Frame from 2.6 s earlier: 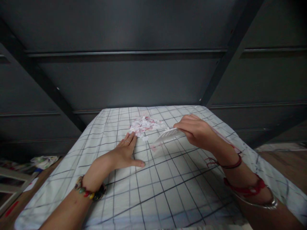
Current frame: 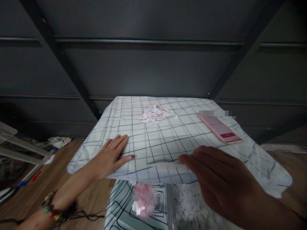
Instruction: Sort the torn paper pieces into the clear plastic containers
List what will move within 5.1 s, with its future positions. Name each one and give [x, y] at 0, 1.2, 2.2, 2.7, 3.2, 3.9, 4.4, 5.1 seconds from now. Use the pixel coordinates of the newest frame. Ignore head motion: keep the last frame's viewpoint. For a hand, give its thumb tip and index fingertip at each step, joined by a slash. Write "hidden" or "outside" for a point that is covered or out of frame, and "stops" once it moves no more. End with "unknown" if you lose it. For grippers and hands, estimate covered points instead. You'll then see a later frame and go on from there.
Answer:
white slotted plastic divider: [173, 164] [178, 115] [177, 115] [175, 113] [175, 113] [173, 114] [174, 112] [177, 116]
left hand: [131, 157]/[129, 138] [155, 130]/[151, 115] [154, 130]/[152, 117] [154, 130]/[152, 117] unknown
right hand: [198, 165]/[178, 163] [191, 110]/[182, 112] [190, 112]/[181, 113] [189, 113]/[179, 114] [189, 112]/[179, 113] [186, 112]/[176, 112] [187, 111]/[177, 110] [189, 112]/[180, 115]

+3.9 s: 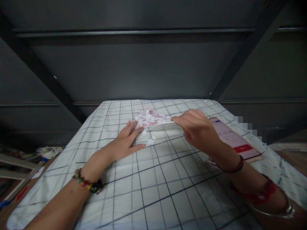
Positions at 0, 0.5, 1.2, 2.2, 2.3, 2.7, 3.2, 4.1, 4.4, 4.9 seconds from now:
white slotted plastic divider: [169, 125] [170, 123] [174, 128] [176, 136] [173, 137] [191, 164] [216, 195] outside [238, 161] [196, 120]
small clump of white paper scraps: [151, 142] [151, 142] [151, 142] [161, 154] [161, 154] [176, 175] [193, 207] hidden hidden hidden
left hand: [145, 145]/[143, 129] [145, 145]/[143, 129] [145, 145]/[143, 128] [147, 161]/[146, 129] [147, 163]/[147, 130] [153, 179]/[158, 141] [159, 204]/[175, 167] [162, 200]/[176, 169] [161, 173]/[164, 148] [156, 165]/[158, 143]
right hand: [185, 123]/[173, 123] [187, 121]/[174, 120] [190, 123]/[178, 127] [191, 126]/[182, 135] [192, 127]/[183, 135] [216, 149]/[198, 153] [265, 187]/[230, 185] outside [277, 158]/[250, 154] [205, 107]/[195, 107]

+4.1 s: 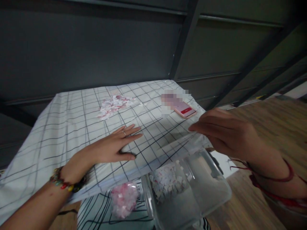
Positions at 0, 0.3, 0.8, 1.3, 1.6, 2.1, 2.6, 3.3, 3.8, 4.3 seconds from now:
white slotted plastic divider: [177, 142] [169, 114] [151, 97] [147, 90] [142, 95] [143, 98] [142, 95] [143, 95] [145, 95] [149, 93]
left hand: [134, 158]/[142, 136] [131, 141]/[133, 125] [127, 138]/[127, 123] [128, 138]/[126, 122] [127, 137]/[127, 121] [127, 137]/[129, 123] [130, 136]/[129, 122] [132, 122]/[134, 117] stops
right hand: [204, 128]/[189, 132] [183, 105]/[174, 108] [154, 84]/[149, 86] [150, 84]/[148, 84] [145, 90]/[143, 93] [147, 91]/[145, 96] [148, 91]/[142, 93] [154, 88]/[145, 91] [154, 88]/[146, 91] [158, 88]/[150, 91]

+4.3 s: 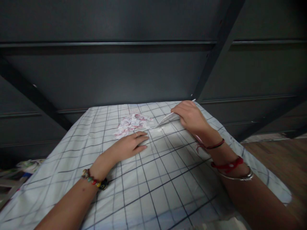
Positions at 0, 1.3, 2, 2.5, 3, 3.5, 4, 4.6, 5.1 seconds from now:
white slotted plastic divider: [169, 118] [163, 120] [163, 121] [160, 121] [164, 122] [169, 118] [169, 116] [163, 122] [160, 124]
left hand: [146, 147]/[149, 139] [146, 147]/[150, 140] [146, 147]/[150, 140] [147, 147]/[150, 140] [146, 147]/[150, 140] [146, 147]/[149, 140] [147, 147]/[149, 140] [147, 147]/[150, 140] [139, 144]/[140, 140]
right hand: [181, 113]/[171, 115] [175, 115]/[166, 117] [175, 115]/[165, 117] [170, 116]/[162, 119] [176, 116]/[167, 120] [179, 115]/[170, 116] [179, 113]/[170, 112] [174, 117]/[164, 119] [173, 118]/[163, 121]

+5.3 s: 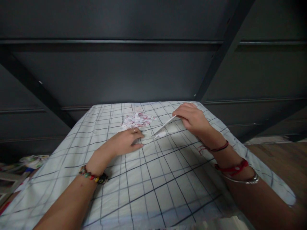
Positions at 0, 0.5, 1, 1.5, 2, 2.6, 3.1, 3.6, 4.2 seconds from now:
white slotted plastic divider: [168, 123] [168, 123] [165, 125] [160, 137] [173, 152] [199, 204] outside [165, 119] [121, 123]
pile of torn pink and white paper: [137, 121] [137, 121] [137, 121] [137, 121] [137, 121] [137, 121] [137, 121] [137, 121] [130, 129]
few small white paper scraps: [161, 135] [159, 135] [161, 138] [159, 143] [168, 160] hidden hidden hidden hidden
left hand: [142, 145]/[144, 139] [143, 148]/[144, 140] [140, 154]/[140, 138] [138, 157]/[138, 141] [148, 173]/[155, 141] [149, 182]/[160, 147] unknown
right hand: [180, 116]/[170, 119] [181, 118]/[169, 120] [180, 121]/[169, 123] [178, 131]/[169, 137] [203, 147]/[189, 150] [240, 209]/[215, 199] outside [175, 112]/[167, 112] [127, 116]/[124, 117]

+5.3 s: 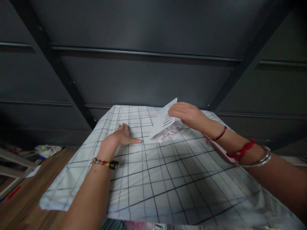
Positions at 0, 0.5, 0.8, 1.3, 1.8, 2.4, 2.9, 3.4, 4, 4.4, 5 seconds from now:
white slotted plastic divider: [165, 119] [183, 113] [178, 114] [170, 117] [175, 128] [183, 134] [183, 133] [184, 133] [186, 133] [184, 133] [187, 142]
pile of torn pink and white paper: [166, 133] [169, 128] [169, 128] [163, 128] [163, 127] [165, 130] stops
left hand: [142, 143]/[130, 125] [156, 146]/[146, 126] [154, 144]/[143, 126] unknown
right hand: [177, 113]/[169, 118] [194, 111]/[186, 102] unknown

